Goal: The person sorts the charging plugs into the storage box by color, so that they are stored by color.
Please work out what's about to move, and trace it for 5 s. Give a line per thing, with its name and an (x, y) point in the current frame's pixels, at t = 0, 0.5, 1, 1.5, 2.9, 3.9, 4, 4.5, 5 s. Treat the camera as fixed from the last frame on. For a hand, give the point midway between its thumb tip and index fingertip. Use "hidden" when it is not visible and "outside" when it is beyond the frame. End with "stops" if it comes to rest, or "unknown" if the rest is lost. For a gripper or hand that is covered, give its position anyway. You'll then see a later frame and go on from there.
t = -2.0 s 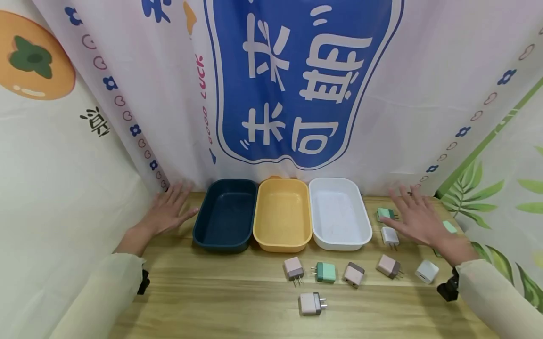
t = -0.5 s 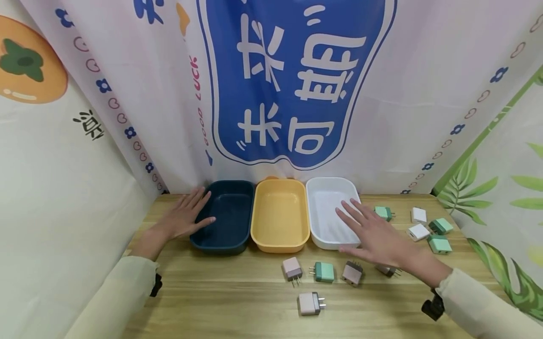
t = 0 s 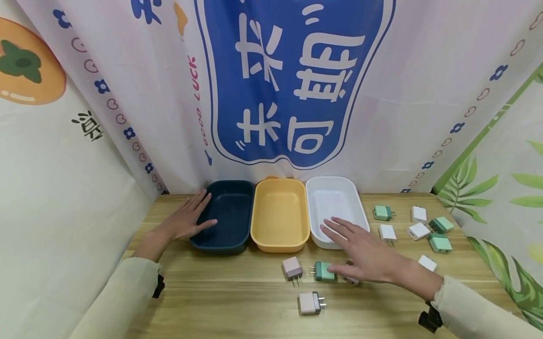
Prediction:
pink charging plug: (310, 302) (310, 302) (310, 302) (310, 302) (309, 301) (299, 271) (297, 266) (284, 248) (270, 236)
right hand: (317, 246) (304, 271) (298, 287) (297, 292) (297, 301) (288, 271) (286, 267) (273, 250) (258, 238)

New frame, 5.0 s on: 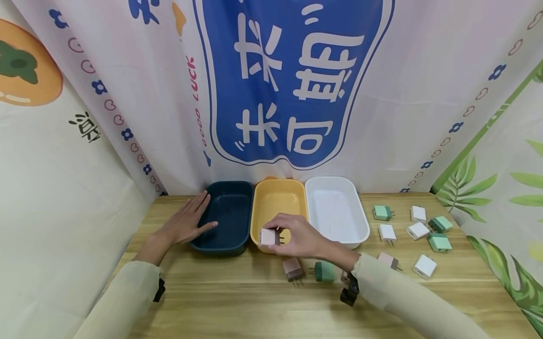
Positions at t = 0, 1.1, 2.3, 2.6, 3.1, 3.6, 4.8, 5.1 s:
pink charging plug: (270, 237) (250, 212) (238, 200) (238, 198) (235, 216) (218, 228) stops
right hand: (258, 239) (240, 211) (230, 199) (230, 198) (231, 195) (234, 196) (251, 216) (257, 224)

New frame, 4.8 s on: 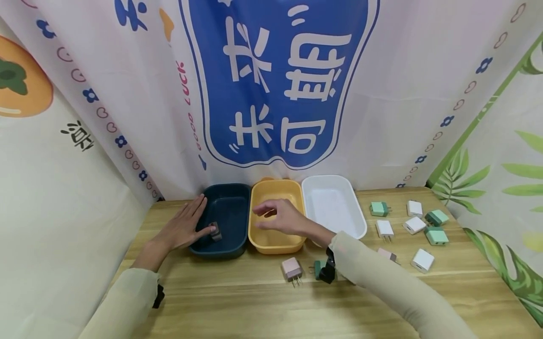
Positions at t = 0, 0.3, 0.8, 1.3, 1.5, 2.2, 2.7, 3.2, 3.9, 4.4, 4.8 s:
pink charging plug: (292, 268) (292, 268) (292, 268) (292, 268) (292, 268) (292, 268) (292, 268) (291, 269) (292, 271) (291, 277) (286, 282)
right hand: (248, 218) (254, 225) (265, 238) (274, 254) (277, 259) (286, 268) (286, 267) (284, 268) (283, 271) (282, 277) (277, 282)

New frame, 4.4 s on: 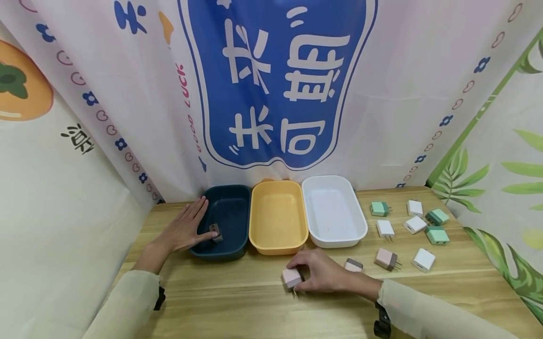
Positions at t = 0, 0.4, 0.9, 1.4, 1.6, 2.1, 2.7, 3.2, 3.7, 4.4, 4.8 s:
pink charging plug: (292, 278) (287, 283) (280, 276) (269, 264) (264, 257) (256, 240) (250, 222) (242, 215) (239, 210) (236, 204) (237, 203)
right hand: (283, 278) (278, 283) (272, 277) (260, 266) (256, 259) (248, 241) (243, 222) (235, 214) (231, 209) (229, 203) (230, 202)

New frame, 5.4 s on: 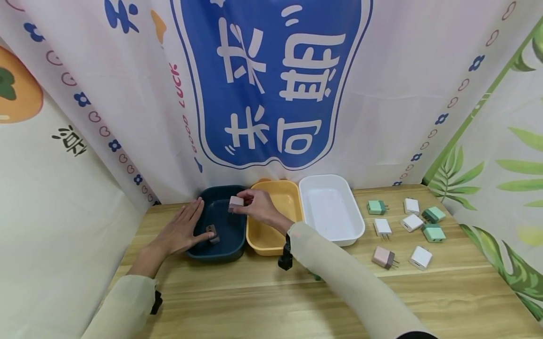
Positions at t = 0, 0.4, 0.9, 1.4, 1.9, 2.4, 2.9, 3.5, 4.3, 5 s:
pink charging plug: (237, 204) (233, 215) stops
right hand: (228, 203) (230, 202) (233, 203) (240, 207) (248, 214) (259, 224) (273, 231) (292, 239) (316, 256) (336, 263)

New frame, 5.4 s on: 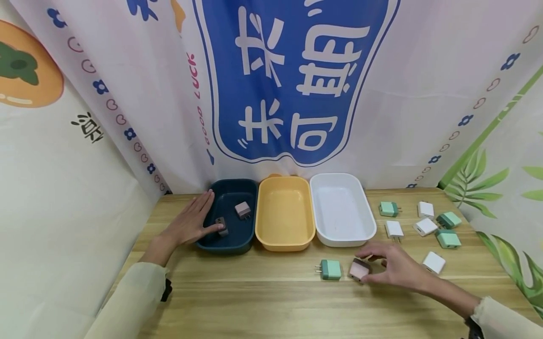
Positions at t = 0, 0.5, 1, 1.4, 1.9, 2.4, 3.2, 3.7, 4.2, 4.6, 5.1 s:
pink charging plug: (359, 270) (360, 270) (361, 271) (361, 271) (358, 271) (346, 262) (319, 243) (302, 234) (286, 228) (274, 222) (262, 218)
right hand: (349, 268) (349, 270) (348, 271) (348, 271) (345, 270) (334, 262) (309, 244) (291, 236) (275, 229) (263, 224) (252, 218)

